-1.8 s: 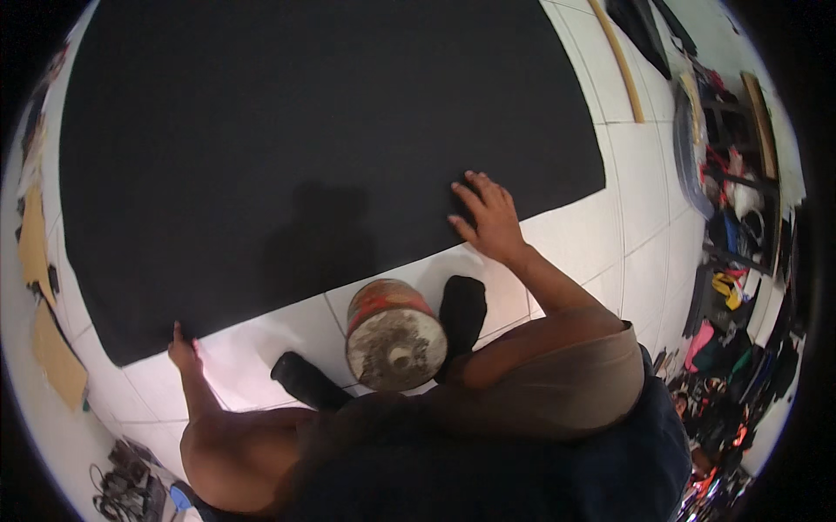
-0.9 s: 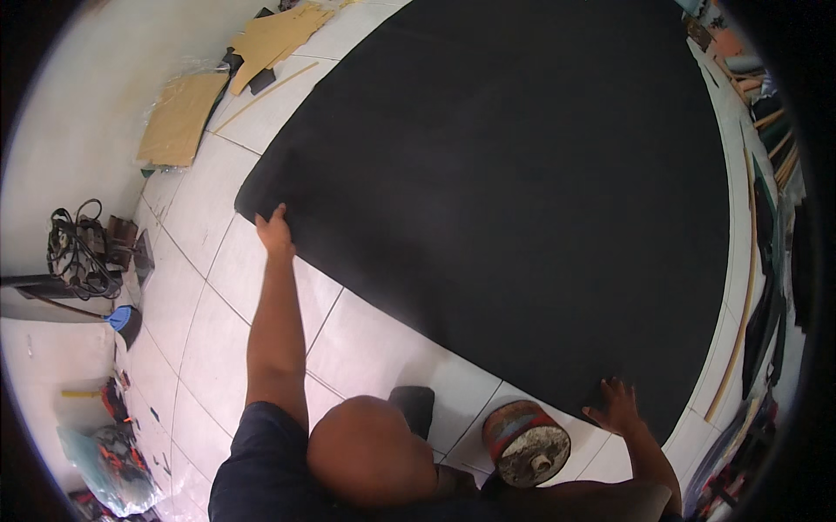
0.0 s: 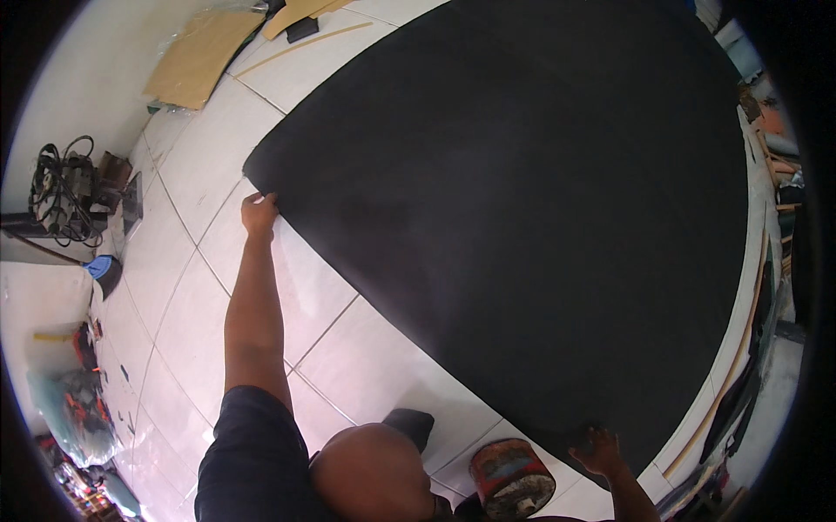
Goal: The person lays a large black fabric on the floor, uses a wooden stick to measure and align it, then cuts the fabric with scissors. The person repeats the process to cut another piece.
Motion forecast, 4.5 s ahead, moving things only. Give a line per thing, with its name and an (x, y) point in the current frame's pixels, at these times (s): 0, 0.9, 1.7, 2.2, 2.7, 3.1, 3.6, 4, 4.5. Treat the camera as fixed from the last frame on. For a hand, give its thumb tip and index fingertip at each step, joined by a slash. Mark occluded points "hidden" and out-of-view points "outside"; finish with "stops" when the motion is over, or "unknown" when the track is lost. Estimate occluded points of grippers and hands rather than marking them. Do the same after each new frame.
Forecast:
large black fabric sheet: (549, 170) (571, 116) stops
round red can weight: (512, 479) (512, 479) (509, 479) (564, 458) (583, 407) stops
left hand: (274, 195)/(261, 194) (378, 239)/(356, 201) (429, 350)/(456, 292) (416, 348)/(455, 293) (407, 352)/(438, 296) (575, 447)/(567, 423) (655, 448)/(623, 426) unknown
right hand: (569, 454)/(589, 430) (560, 444)/(578, 426) (501, 515)/(507, 492) (556, 476)/(569, 458) (573, 427)/(587, 412) (580, 515)/(594, 491) outside unknown

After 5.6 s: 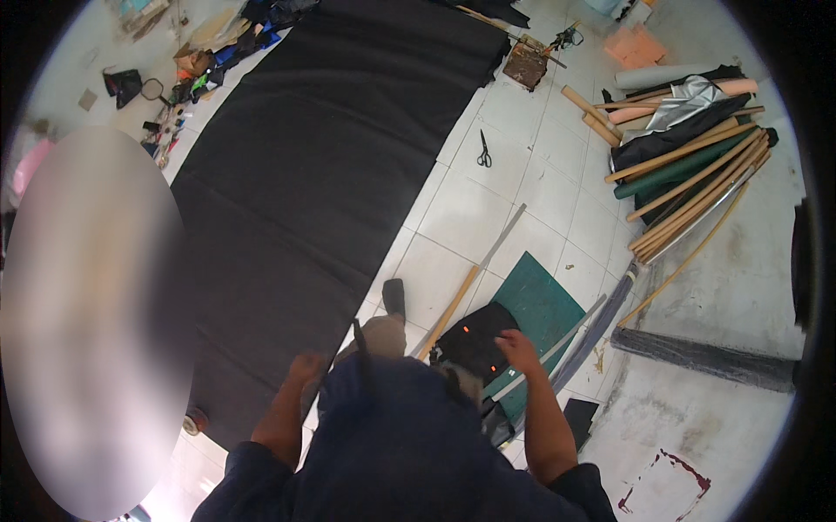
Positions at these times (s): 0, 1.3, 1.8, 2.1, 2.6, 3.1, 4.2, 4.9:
large black fabric sheet: (307, 202) (307, 202) (307, 202) (307, 202) (382, 154) (375, 163) (353, 165) (353, 165)
long tan stick-like tube: (447, 313) (447, 313) (447, 313) (447, 313) (447, 313) (447, 313) (410, 372) (343, 271)
left hand: (322, 364)/(318, 360) (510, 181)/(509, 180) (399, 261)/(393, 272) (372, 273)/(374, 284) (367, 284)/(371, 285) (369, 281)/(375, 280) (457, 308)/(464, 315) (377, 223)/(374, 224)
right hand: (498, 339)/(504, 331) (541, 154)/(540, 163) (442, 138)/(434, 128) (448, 137)/(440, 127) (437, 154)/(427, 147) (438, 164)/(429, 164) (420, 137)/(418, 135) (393, 214)/(380, 208)

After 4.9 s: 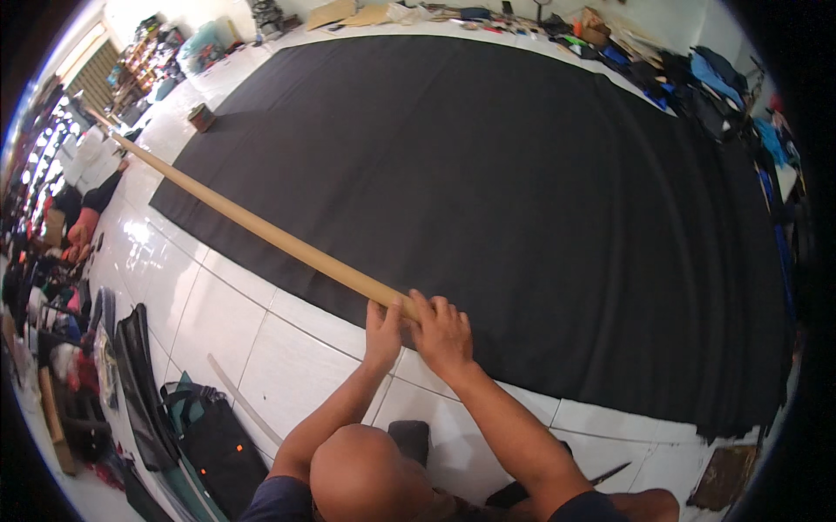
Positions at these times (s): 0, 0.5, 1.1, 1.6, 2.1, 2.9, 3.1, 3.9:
long tan stick-like tube: (268, 231) (359, 230) (438, 215) (628, 220) (603, 193) (354, 328) (348, 255) (297, 288)
left hand: (392, 302)/(395, 299) (318, 260)/(290, 252) (328, 274)/(303, 259) (355, 312)/(326, 288) (353, 331)/(331, 315) (306, 342)/(295, 342) (317, 342)/(297, 343) (307, 338)/(291, 340)
right hand: (408, 333)/(421, 302) (469, 361)/(481, 340) (481, 304)/(489, 281) (622, 370)/(638, 359) (610, 326)/(624, 311) (543, 389)/(536, 367) (513, 350)/(510, 324) (392, 345)/(386, 317)

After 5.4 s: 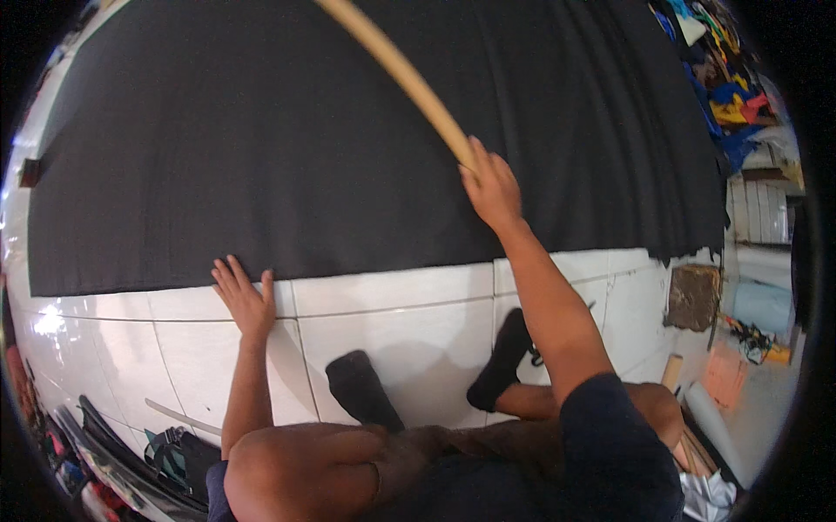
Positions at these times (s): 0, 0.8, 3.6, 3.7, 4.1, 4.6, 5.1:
large black fabric sheet: (353, 124) (353, 124) (353, 124) (353, 124) (353, 124) (425, 141) (430, 139)
long tan stick-like tube: (398, 68) (259, 328) (192, 318) stops
black tailor's scissors: (539, 352) (539, 352) (555, 344) (554, 345) (553, 347) (486, 327) (478, 306)
right hand: (462, 172)/(472, 142) (365, 337)/(352, 313) (519, 353)/(531, 358) (518, 358)/(530, 363) (527, 364)/(539, 365) (494, 362)/(492, 365) (474, 334)/(474, 342)

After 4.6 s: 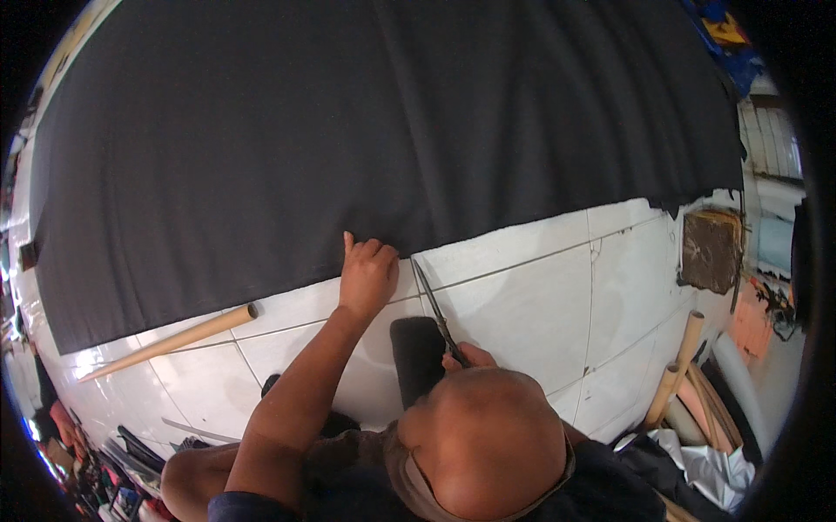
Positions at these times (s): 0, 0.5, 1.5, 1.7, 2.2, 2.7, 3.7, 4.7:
large black fabric sheet: (320, 130) (321, 127) (313, 116) (310, 111) (297, 76) (314, 90) stops
black tailor's scissors: (439, 317) (422, 297) (418, 280) (413, 267) (412, 256) (408, 238) (390, 187) (388, 158)
left hand: (391, 261)/(393, 257) (397, 258)/(398, 249) (397, 257)/(397, 254) (398, 256)/(398, 255) (397, 281)/(391, 250) (395, 291)/(388, 251) (398, 295)/(388, 252) (407, 295)/(401, 245)
right hand: (442, 361)/(448, 360) (412, 333)/(423, 338) (415, 319)/(428, 330) (408, 301)/(422, 310) (406, 293)/(417, 302) (401, 273)/(417, 287) (379, 217)/(399, 236) (376, 182)/(395, 209)

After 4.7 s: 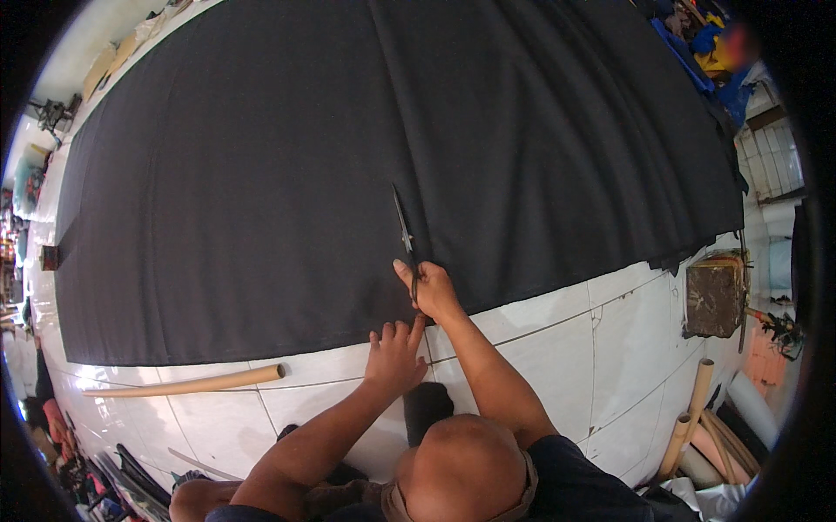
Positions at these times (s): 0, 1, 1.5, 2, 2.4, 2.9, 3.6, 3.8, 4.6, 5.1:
large black fabric sheet: (340, 170) (343, 182) (340, 180) (335, 159) (337, 163) (334, 165) (338, 143) stops
black tailor's scissors: (408, 243) (390, 186) (386, 164) (377, 128) (371, 97) (364, 81) (363, 88) (367, 89) (362, 79) (363, 79)
left hand: (419, 363)/(416, 319) (418, 364)/(428, 329) (421, 374)/(429, 334) (420, 373)/(429, 335) (419, 374)/(431, 334) (419, 375)/(431, 336) (376, 152)/(350, 126) (383, 159)/(358, 132) (388, 183)/(363, 158) (389, 184)/(363, 161)
right hand: (396, 263)/(412, 286) (379, 204)/(396, 232) (375, 184)/(395, 209) (365, 143)/(382, 168) (358, 102)/(372, 137) (350, 85)/(363, 115) (350, 99)/(362, 120) (355, 99)/(366, 121) (350, 89)/(365, 108) (351, 89)/(366, 110)

